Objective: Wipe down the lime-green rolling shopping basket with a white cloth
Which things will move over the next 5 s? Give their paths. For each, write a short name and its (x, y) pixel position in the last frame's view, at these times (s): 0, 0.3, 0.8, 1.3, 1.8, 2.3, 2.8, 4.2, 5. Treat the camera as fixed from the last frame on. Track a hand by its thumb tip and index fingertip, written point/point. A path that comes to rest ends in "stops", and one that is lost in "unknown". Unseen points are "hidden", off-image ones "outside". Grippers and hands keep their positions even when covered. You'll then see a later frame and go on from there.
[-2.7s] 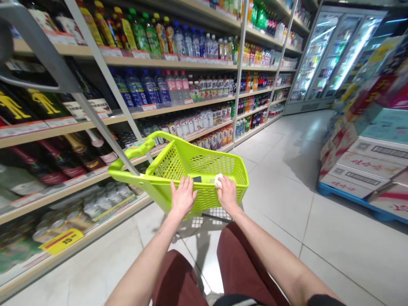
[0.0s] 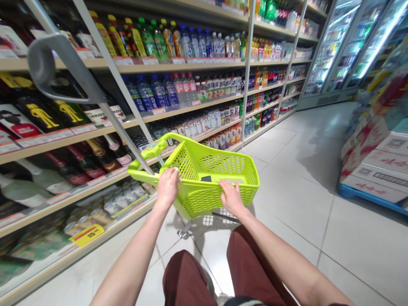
lime-green rolling shopping basket: (205, 178) (204, 178) (204, 178) (202, 178) (202, 180) (203, 179) (201, 179) (199, 186) (209, 184)
white cloth: (177, 173) (193, 176) (191, 181) (222, 183) (233, 184) (218, 183) (250, 177) (220, 185) (260, 181)
left hand: (179, 180)/(182, 174) (193, 186)/(200, 177) (189, 192)/(189, 176) (190, 189)/(188, 177) (189, 189)/(188, 177) (189, 190)/(188, 178) (189, 189)/(188, 178) (191, 196)/(188, 181) (205, 199)/(205, 183)
right hand: (224, 194)/(218, 184) (224, 195)/(217, 184) (189, 188)/(189, 177) (226, 186)/(222, 179) (237, 188)/(232, 181) (224, 191)/(217, 183) (251, 182)/(250, 174) (227, 194)/(220, 184) (263, 181)/(263, 178)

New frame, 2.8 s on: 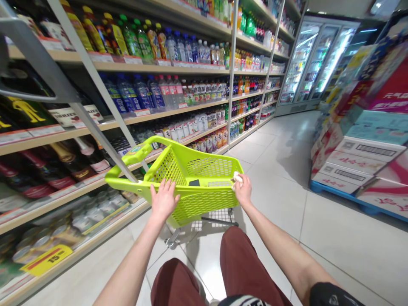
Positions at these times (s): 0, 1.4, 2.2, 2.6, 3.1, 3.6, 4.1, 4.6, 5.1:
lime-green rolling shopping basket: (190, 183) (189, 189) (199, 187) (199, 184) (200, 184) (203, 184) (207, 187) (200, 193) (198, 191)
white cloth: (237, 178) (209, 187) (246, 182) (245, 179) (242, 178) (242, 175) (169, 180) (99, 112) (110, 135)
left hand: (177, 194)/(176, 182) (180, 200)/(177, 186) (195, 202)/(195, 186) (189, 200)/(190, 185) (187, 199)/(186, 182) (186, 200)/(186, 183) (158, 199)/(160, 186) (148, 196)/(146, 176) (145, 197)/(146, 177)
right hand: (239, 182)/(237, 175) (217, 196)/(209, 187) (249, 182)/(249, 178) (249, 189)/(247, 176) (246, 185)/(241, 178) (247, 184)/(241, 177) (174, 196)/(163, 192) (118, 141)/(102, 137) (129, 150)/(111, 146)

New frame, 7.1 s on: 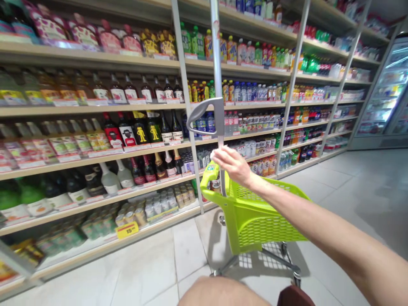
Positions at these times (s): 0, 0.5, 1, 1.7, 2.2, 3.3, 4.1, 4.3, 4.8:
white cloth: (215, 155) (217, 148) (218, 160) (220, 174) (221, 185) (232, 223) (242, 214) (244, 234) (253, 225)
right hand: (222, 168)/(212, 164) (224, 160)/(214, 155) unknown

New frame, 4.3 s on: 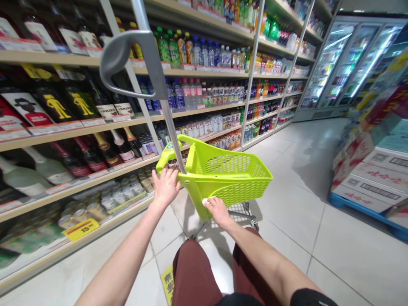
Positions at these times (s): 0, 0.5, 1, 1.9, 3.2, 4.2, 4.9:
white cloth: (206, 201) (214, 193) (235, 185) (240, 187) (263, 183) (247, 177) (238, 186)
left hand: (178, 180)/(181, 170) (183, 183)/(183, 169) (202, 187)/(204, 173) (223, 192)/(228, 180) (244, 192)/(246, 178) (230, 193)/(234, 183) (223, 202)/(227, 191)
right hand: (208, 206)/(204, 202) (217, 200)/(212, 195) (238, 193)/(233, 186) (242, 195)/(237, 189) (266, 189)/(262, 186) (251, 186)/(247, 182) (240, 194)/(235, 192)

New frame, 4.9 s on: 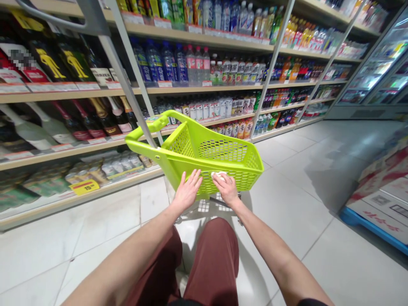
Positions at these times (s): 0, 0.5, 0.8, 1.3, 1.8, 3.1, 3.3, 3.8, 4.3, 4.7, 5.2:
lime-green rolling shopping basket: (205, 160) (203, 158) (203, 158) (202, 158) (197, 159) (195, 160) (192, 158) (194, 156) (193, 156) (193, 158) (189, 160)
white cloth: (217, 176) (206, 179) (200, 166) (189, 162) (172, 159) (156, 167) (163, 147) (188, 153) (212, 158) (231, 162) (212, 162)
left hand: (194, 189)/(203, 178) (187, 191)/(196, 178) (186, 189)/(194, 175) (175, 187)/(183, 173) (161, 190)/(167, 174) (146, 184)/(145, 165) (157, 173)/(156, 153) (172, 168)/(177, 151) (180, 168)/(184, 151) (177, 169)/(185, 155) (185, 173)/(191, 159)
right hand: (217, 185)/(212, 181) (211, 186)/(204, 183) (205, 179)/(198, 174) (193, 177)/(186, 171) (176, 172)/(169, 167) (160, 175)/(153, 172) (167, 160)/(161, 154) (190, 163)/(184, 156) (213, 166)/(208, 159) (234, 171)/(228, 163) (215, 173)/(209, 165)

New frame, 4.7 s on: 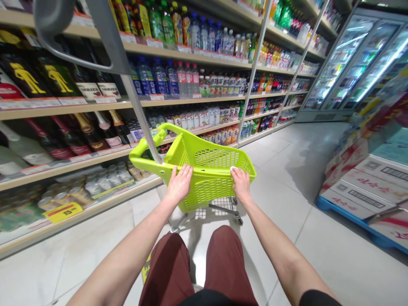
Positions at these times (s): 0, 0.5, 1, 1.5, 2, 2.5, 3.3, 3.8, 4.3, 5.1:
lime-green rolling shopping basket: (201, 170) (198, 172) (192, 177) (190, 169) (184, 168) (186, 173) (191, 175) (190, 173) (189, 174) (189, 170)
white cloth: (233, 170) (217, 172) (246, 178) (212, 171) (205, 169) (171, 169) (160, 165) (111, 82) (138, 148) (163, 163)
left hand: (187, 182)/(193, 168) (196, 185)/(199, 171) (192, 194)/(196, 181) (192, 186)/(193, 174) (153, 178)/(142, 161) (147, 182)/(139, 164) (148, 185)/(151, 167) (143, 170)/(143, 152) (142, 177)/(142, 158) (151, 181)/(154, 164)
right hand: (236, 178)/(230, 171) (221, 181)/(214, 175) (249, 186)/(243, 178) (215, 180)/(208, 174) (209, 177)/(203, 169) (176, 179)/(167, 169) (168, 178)/(158, 167) (130, 112)/(110, 100) (143, 163)/(130, 158) (171, 173)/(163, 166)

